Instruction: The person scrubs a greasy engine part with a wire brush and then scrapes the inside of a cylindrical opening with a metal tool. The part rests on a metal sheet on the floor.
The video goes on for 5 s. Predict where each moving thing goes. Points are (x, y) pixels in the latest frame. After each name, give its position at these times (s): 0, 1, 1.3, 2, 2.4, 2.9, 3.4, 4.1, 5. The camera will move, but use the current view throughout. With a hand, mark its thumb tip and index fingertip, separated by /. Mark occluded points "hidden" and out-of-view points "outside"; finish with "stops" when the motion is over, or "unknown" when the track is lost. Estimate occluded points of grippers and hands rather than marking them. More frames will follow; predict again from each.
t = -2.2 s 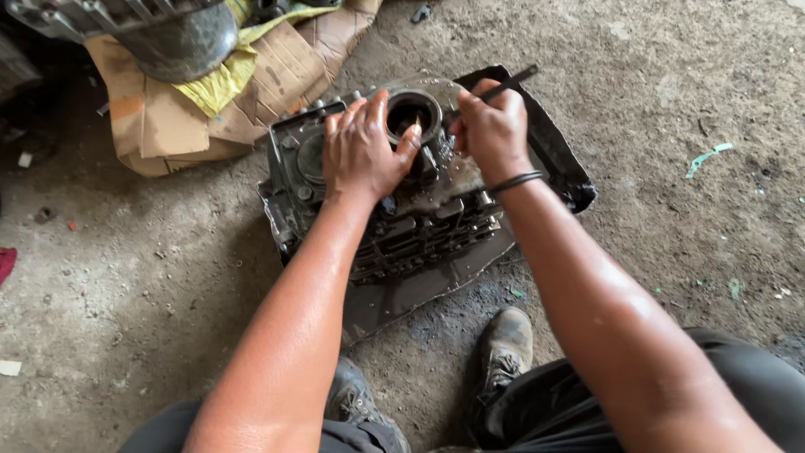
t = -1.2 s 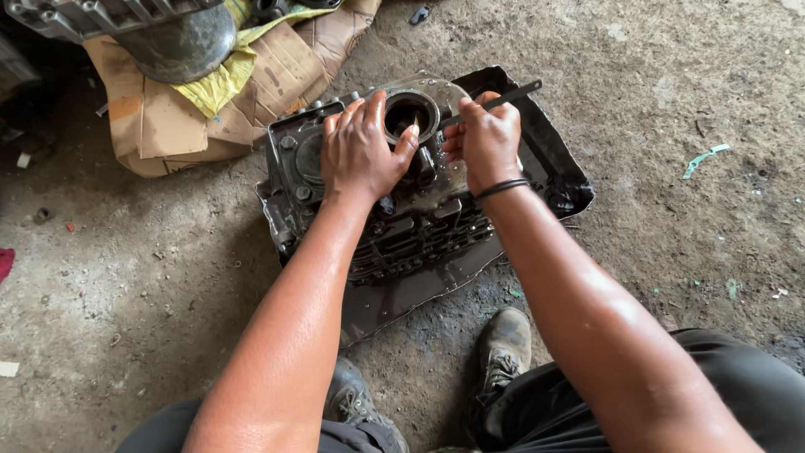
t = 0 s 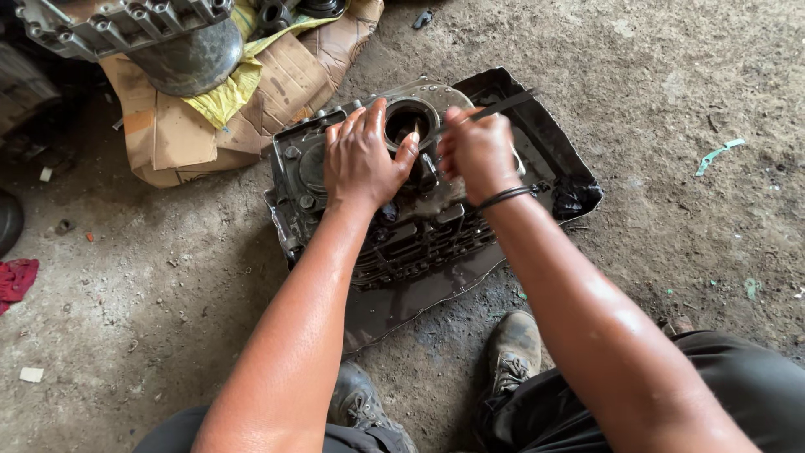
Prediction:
right hand: (447, 113)/(445, 133) (458, 116)/(455, 134) (456, 119)/(453, 133) (456, 121)/(453, 134) (458, 119)/(458, 124) (457, 116)/(454, 129) (451, 125)/(448, 136) (446, 130)/(448, 143) (448, 115)/(449, 135)

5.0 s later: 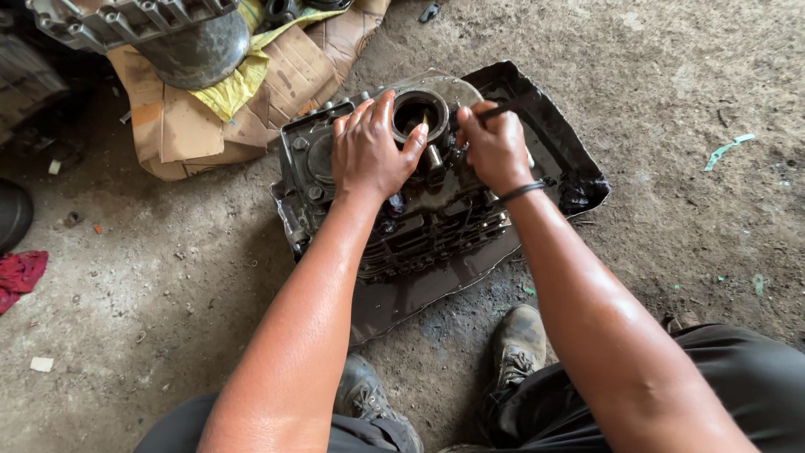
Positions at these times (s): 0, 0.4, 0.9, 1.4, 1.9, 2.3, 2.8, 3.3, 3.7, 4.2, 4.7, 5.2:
flat black metal scraper blade: (493, 112) (493, 113) (501, 105) (488, 106) (511, 89) (502, 97) (490, 101) (487, 120) (486, 107) (484, 108) (486, 111) (489, 98)
right hand: (459, 108)/(460, 127) (454, 113)/(458, 132) (465, 97)/(464, 115) (458, 117)/(469, 119) (471, 97)/(471, 102) (476, 108)/(476, 108) (467, 109)/(465, 107) (468, 116)/(466, 117) (465, 116)/(465, 113) (464, 117)/(470, 115) (469, 121)/(473, 135) (465, 117)/(472, 131)

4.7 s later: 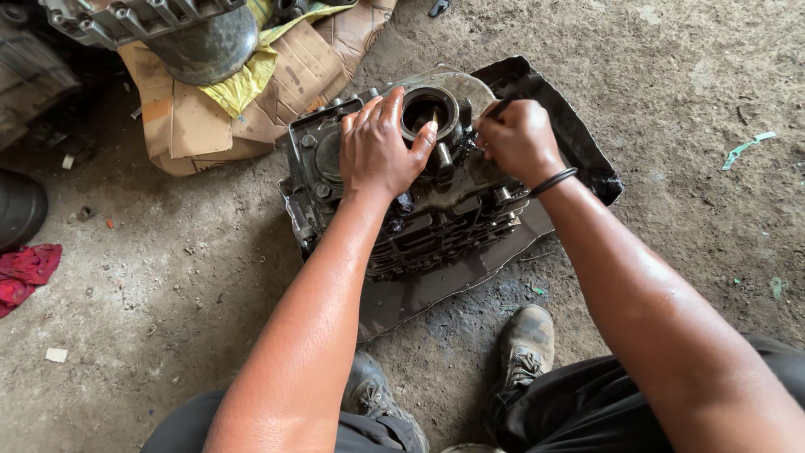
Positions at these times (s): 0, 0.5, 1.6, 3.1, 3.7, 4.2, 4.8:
flat black metal scraper blade: (497, 109) (500, 97) (498, 108) (489, 107) (474, 117) (488, 108) (495, 106)
right hand: (479, 119)/(483, 134) (475, 116)/(482, 130) (467, 129)/(475, 148) (466, 121)/(473, 139) (453, 139)/(460, 157) (466, 122)/(473, 136) (467, 125)/(473, 141)

